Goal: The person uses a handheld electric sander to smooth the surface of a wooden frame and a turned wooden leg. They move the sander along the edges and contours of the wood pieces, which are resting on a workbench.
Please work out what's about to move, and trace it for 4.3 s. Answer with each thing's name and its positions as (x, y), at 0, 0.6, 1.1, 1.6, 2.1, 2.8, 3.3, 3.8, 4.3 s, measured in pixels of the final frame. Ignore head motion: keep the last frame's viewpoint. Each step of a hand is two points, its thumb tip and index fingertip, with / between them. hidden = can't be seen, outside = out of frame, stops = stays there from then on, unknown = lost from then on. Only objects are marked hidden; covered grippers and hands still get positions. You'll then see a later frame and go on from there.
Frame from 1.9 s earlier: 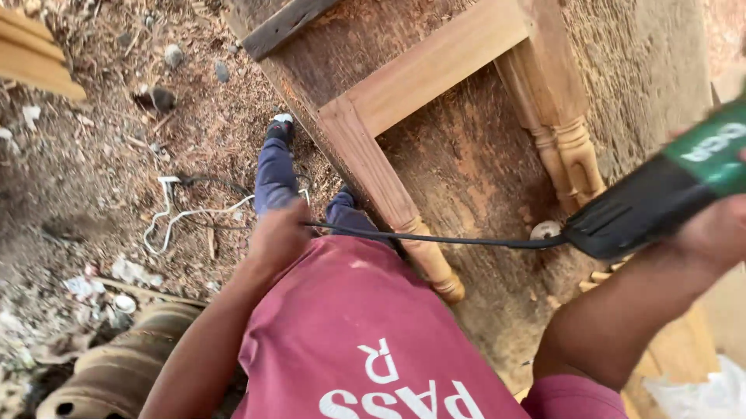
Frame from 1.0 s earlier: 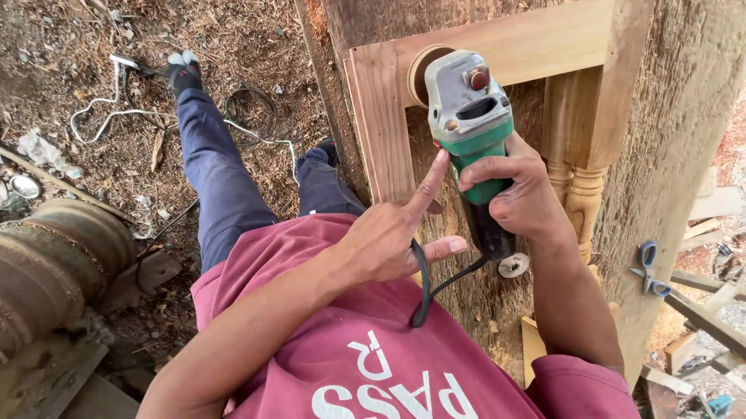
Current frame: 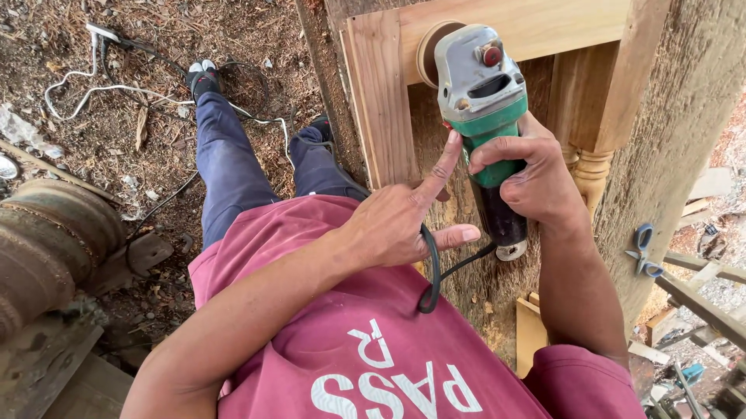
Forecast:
green and grey electric sander: (490, 126) (509, 126) (470, 130) (488, 131) (516, 128) (556, 114) (585, 107) (623, 99) (653, 86)
left hand: (473, 237)/(453, 133) (496, 228)/(479, 129) (470, 238)/(441, 137) (483, 237)/(459, 135) (508, 232)/(485, 128) (549, 229)/(527, 112) (578, 221)/(562, 99) (616, 210)/(605, 85) (633, 197)/(635, 77)
right hand: (499, 170)/(468, 168) (532, 182)/(490, 169) (503, 179)/(459, 172) (515, 182)/(473, 171) (533, 180)/(495, 166) (558, 172)/(527, 154) (576, 165)/(548, 144) (605, 158)/(581, 131) (627, 151)/(604, 122)

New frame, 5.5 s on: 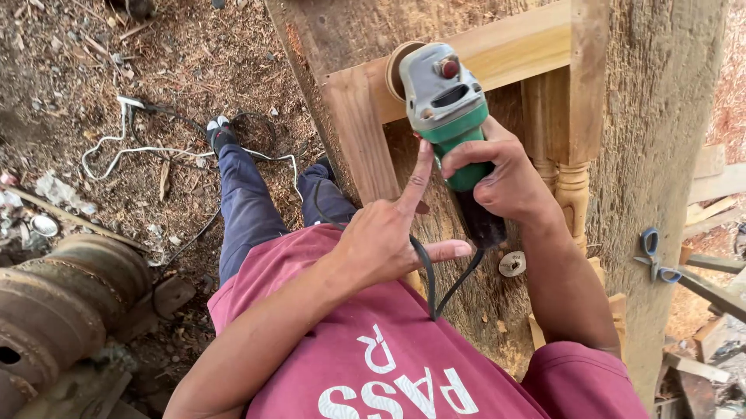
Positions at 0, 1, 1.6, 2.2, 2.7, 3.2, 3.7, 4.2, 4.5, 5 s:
green and grey electric sander: (455, 134) (452, 128) (486, 116) (518, 104) (547, 93) (573, 89) (598, 80) (615, 76) (630, 103) (627, 348)
left hand: (469, 250)/(427, 142) (468, 239)/(426, 134) (498, 229)/(457, 121) (527, 219)/(490, 107) (552, 208)/(521, 95) (577, 196)/(553, 81) (597, 183)/(581, 68) (612, 178)/(602, 62) (566, 209)/(584, 94) (447, 196)/(495, 193)
right hand: (493, 182)/(446, 176) (489, 177)/(445, 168) (512, 169)/(472, 157) (538, 158)/(501, 143) (561, 154)/(523, 135) (581, 148)/(548, 123) (597, 139)/(570, 113) (609, 138)/(585, 107) (620, 152)/(617, 127) (604, 408)/(593, 361)

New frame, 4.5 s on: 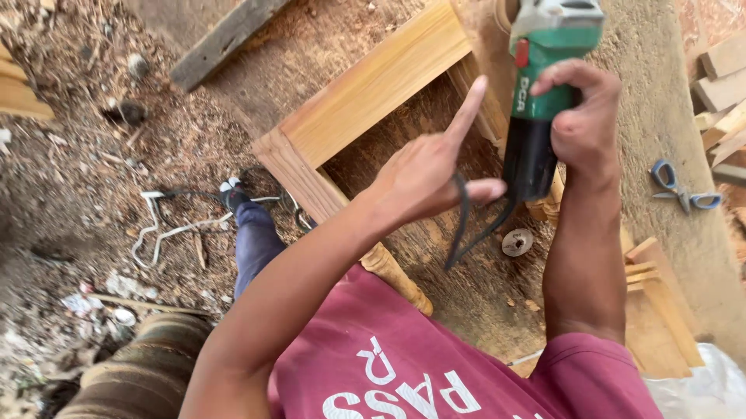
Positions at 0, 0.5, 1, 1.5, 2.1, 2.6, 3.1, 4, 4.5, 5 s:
green and grey electric sander: (545, 68) (614, 317) outside outside outside outside outside (374, 341) (333, 309) (342, 319)
wooden frame with two turned legs: (375, 84) (375, 84) (375, 84) (380, 66) (425, 284) (485, 260) (478, 254) (456, 286) stops
left hand: (503, 198)/(479, 85) (351, 238)/(401, 218) (388, 216)/(455, 196) (284, 77)/(350, 95) (445, 320)/(427, 278) (527, 252)/(490, 246) (518, 242)/(483, 235) (304, 286)/(319, 241) (260, 366)/(316, 297) (268, 374)/(325, 308)
right hand: (557, 115)/(539, 95) (595, 388)/(590, 336) outside outside outside outside outside (344, 349)/(340, 352) (306, 324)/(299, 321) (311, 329)/(312, 329)

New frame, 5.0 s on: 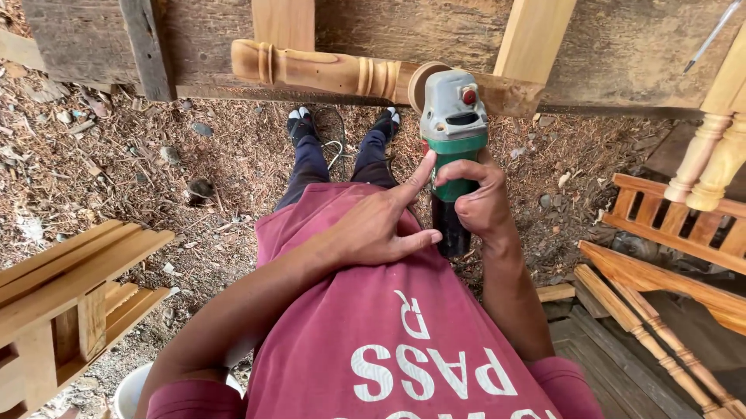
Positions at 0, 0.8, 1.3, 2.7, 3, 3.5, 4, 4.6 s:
green and grey electric sander: (455, 154) (441, 145) (462, 151) (524, 165) (539, 167) (536, 165) (499, 162) (451, 158)
left hand: (432, 240)/(430, 156) (426, 239)/(414, 148) (441, 242)/(438, 151) (498, 249)/(507, 160) (512, 246)/(523, 157) (515, 250)/(524, 158) (484, 259)/(486, 161) (440, 261)/(431, 161)
right hand: (438, 188)/(438, 186) (443, 187)/(425, 179) (457, 203)/(440, 181) (493, 204)/(493, 186) (515, 212)/(504, 187) (515, 215)/(505, 187) (466, 205)/(473, 189) (439, 203)/(432, 187)

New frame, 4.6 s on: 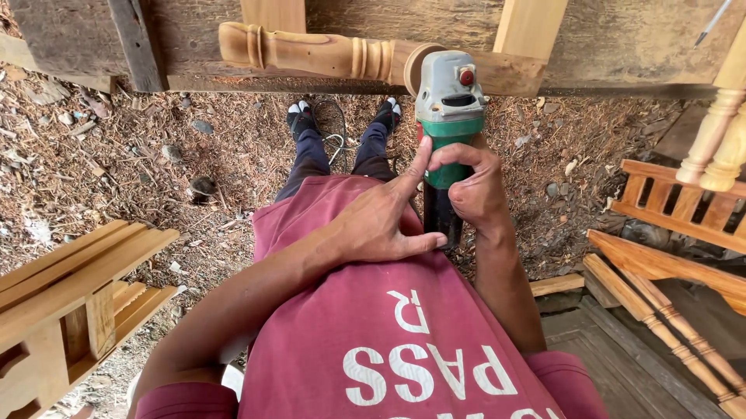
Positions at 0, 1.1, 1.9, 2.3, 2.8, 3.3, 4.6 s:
green and grey electric sander: (450, 140) (465, 145) (504, 151) (518, 156) (540, 155) (560, 152) (454, 128)
left hand: (441, 246)/(429, 144) (457, 247)/(448, 142) (490, 252)/(490, 150) (503, 253)/(508, 154) (521, 248)/(528, 152) (540, 235)/(549, 137) (451, 235)/(422, 132)
right hand: (440, 189)/(432, 171) (465, 197)/(439, 171) (487, 200)/(473, 174) (495, 202)/(483, 178) (512, 200)/(504, 173) (522, 192)/(523, 173) (461, 174)/(437, 163)

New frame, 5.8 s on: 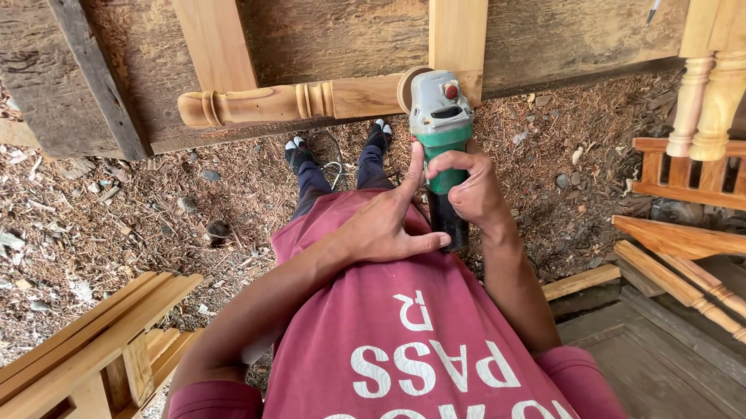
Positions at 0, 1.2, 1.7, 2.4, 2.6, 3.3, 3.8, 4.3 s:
green and grey electric sander: (444, 149) (490, 149) (516, 147) (429, 144) (431, 144) (465, 145) (487, 145) (506, 143)
left hand: (442, 244)/(416, 150) (484, 240)/(467, 144) (506, 231)/(493, 135) (437, 243)/(401, 146) (436, 241)/(402, 145) (461, 243)/(440, 148) (483, 238)/(463, 143) (498, 233)/(484, 137)
right hand: (456, 199)/(427, 177) (485, 198)/(469, 175) (492, 185)/(492, 174) (435, 182)/(416, 179) (438, 184)/(418, 180) (469, 190)/(448, 177) (484, 188)/(468, 173) (497, 191)/(483, 170)

